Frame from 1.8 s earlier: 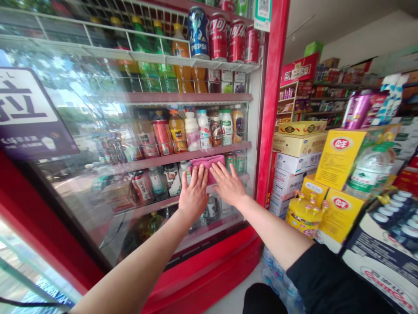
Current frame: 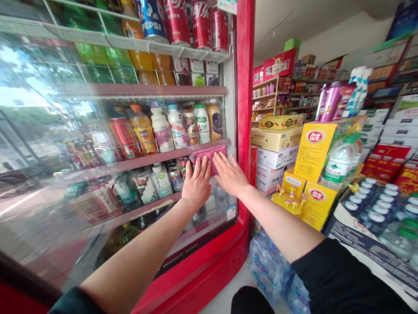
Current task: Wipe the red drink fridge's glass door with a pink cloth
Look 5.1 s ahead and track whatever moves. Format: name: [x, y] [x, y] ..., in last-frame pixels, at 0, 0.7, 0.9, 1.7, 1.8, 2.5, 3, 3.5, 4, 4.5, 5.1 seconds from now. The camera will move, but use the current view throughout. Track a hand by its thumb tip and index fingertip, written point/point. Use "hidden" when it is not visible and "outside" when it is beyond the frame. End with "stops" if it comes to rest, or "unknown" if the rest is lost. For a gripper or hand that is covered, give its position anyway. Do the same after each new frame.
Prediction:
pink cloth: [210, 160] [226, 152] [227, 155] [214, 168] [205, 172] [193, 176] [176, 184] [138, 197] [145, 194] [124, 201] [49, 225]
left hand: [209, 184]/[211, 161] [225, 172]/[228, 154] [227, 174]/[229, 157] [208, 189]/[214, 172] [200, 194]/[205, 175] [190, 202]/[192, 179] [167, 211]/[170, 189] [130, 232]/[131, 204] [147, 229]/[143, 202] [113, 238]/[116, 210] [40, 266]/[42, 232]
right hand: [216, 175]/[212, 158] [228, 162]/[230, 147] [231, 164]/[230, 151] [214, 181]/[216, 165] [206, 185]/[207, 168] [199, 194]/[195, 174] [179, 203]/[176, 182] [142, 218]/[137, 196] [156, 214]/[148, 191] [132, 224]/[124, 200] [58, 248]/[49, 221]

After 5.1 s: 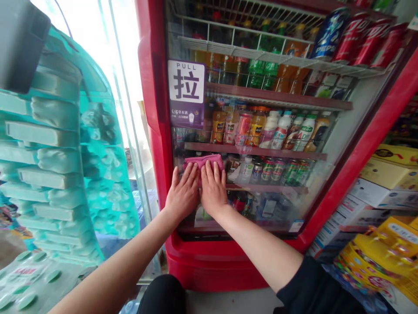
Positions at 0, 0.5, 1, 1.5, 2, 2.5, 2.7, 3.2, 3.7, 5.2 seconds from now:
pink cloth: [203, 168] [191, 165] [189, 175] [188, 181] [215, 184] [219, 186] [203, 185] [213, 185] [239, 183] [248, 187]
left hand: [198, 189]/[201, 171] [181, 186]/[185, 165] [180, 195]/[186, 176] [185, 202]/[186, 181] [212, 205]/[214, 186] [213, 204]/[216, 186] [199, 205]/[202, 187] [211, 206]/[211, 187] [237, 204]/[239, 185] [246, 208]/[248, 191]
right hand: [203, 184]/[201, 166] [187, 180]/[184, 163] [184, 190]/[181, 174] [188, 198]/[184, 182] [217, 201]/[213, 186] [217, 201]/[215, 186] [203, 202]/[200, 187] [213, 203]/[213, 186] [239, 202]/[240, 185] [247, 205]/[249, 190]

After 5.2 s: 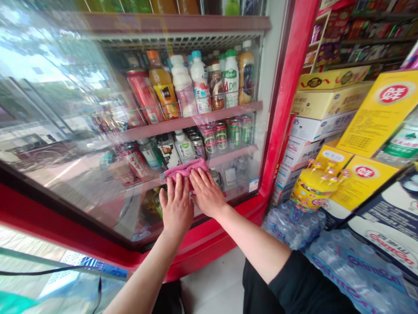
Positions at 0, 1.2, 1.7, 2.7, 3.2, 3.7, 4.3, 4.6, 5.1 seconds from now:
pink cloth: [186, 174] [203, 161] [187, 157] [248, 136] [206, 145] [219, 129] [253, 122] [259, 127] [260, 141]
left hand: [189, 198]/[187, 178] [201, 185]/[201, 166] [193, 181]/[189, 160] [245, 154]/[250, 136] [209, 172]/[208, 149] [222, 156]/[223, 132] [251, 141]/[258, 121] [255, 145]/[262, 127] [255, 159]/[262, 145]
right hand: [191, 194]/[188, 176] [203, 180]/[201, 163] [192, 176]/[188, 159] [245, 152]/[248, 135] [208, 165]/[204, 148] [223, 147]/[219, 131] [253, 138]/[255, 119] [260, 140]/[261, 123] [258, 154]/[261, 139]

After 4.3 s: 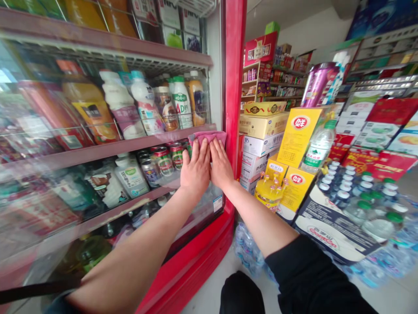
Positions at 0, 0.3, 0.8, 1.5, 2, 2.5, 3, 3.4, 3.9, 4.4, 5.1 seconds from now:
pink cloth: [208, 144] [214, 148] [218, 161] [165, 195] [134, 209] [177, 184] [155, 205] [110, 230] [128, 218] [118, 225] outside
left hand: [207, 164]/[212, 144] [212, 166]/[217, 149] [214, 180]/[220, 165] [154, 227]/[162, 202] [138, 242]/[135, 215] [174, 214]/[176, 190] [149, 236]/[152, 210] [108, 270]/[103, 240] [123, 261]/[120, 227] [93, 275]/[100, 240] outside
right hand: [210, 160]/[210, 141] [217, 161]/[216, 144] [218, 173]/[218, 158] [161, 220]/[162, 194] [145, 227]/[134, 209] [182, 200]/[177, 184] [156, 223]/[154, 203] [111, 259]/[107, 232] [147, 234]/[129, 216] [137, 243]/[117, 228] outside

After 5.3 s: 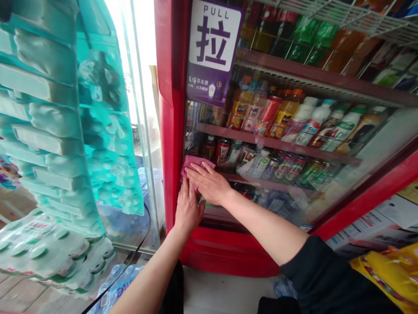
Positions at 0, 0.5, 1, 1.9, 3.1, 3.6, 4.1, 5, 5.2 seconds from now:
pink cloth: [198, 169] [227, 179] [194, 173] [242, 188] [241, 179] [251, 167] [205, 144] [202, 130] [199, 130]
left hand: [201, 199]/[191, 177] [230, 213]/[222, 188] [201, 202]/[191, 182] [242, 222]/[237, 196] [244, 211]/[240, 188] [248, 201]/[246, 176] [213, 178]/[200, 152] [205, 167]/[186, 137] [203, 167]/[184, 136]
right hand: [198, 185]/[186, 173] [230, 197]/[219, 183] [194, 188]/[181, 179] [243, 202]/[233, 190] [242, 193]/[235, 181] [247, 184]/[242, 169] [201, 160]/[190, 146] [190, 148]/[183, 130] [186, 147]/[180, 126]

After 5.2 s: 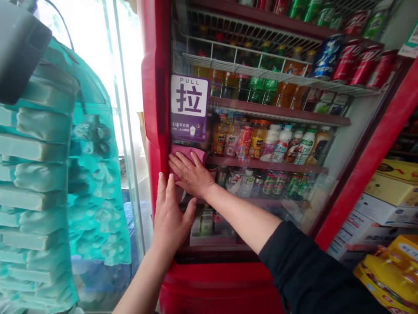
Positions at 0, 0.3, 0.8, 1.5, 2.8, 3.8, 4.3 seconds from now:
pink cloth: [187, 162] [221, 162] [242, 151] [255, 136] [282, 137] [312, 136] [242, 140]
left hand: [193, 198]/[172, 173] [196, 197]/[176, 172] [200, 195]/[185, 169] [213, 191]/[200, 162] [220, 158]/[204, 128] [247, 163]/[238, 133] [255, 164]/[251, 130]
right hand: [175, 180]/[168, 161] [212, 178]/[207, 158] [229, 163]/[225, 146] [242, 144]/[246, 126] [259, 147]/[270, 125] [298, 141]/[306, 122] [230, 155]/[222, 139]

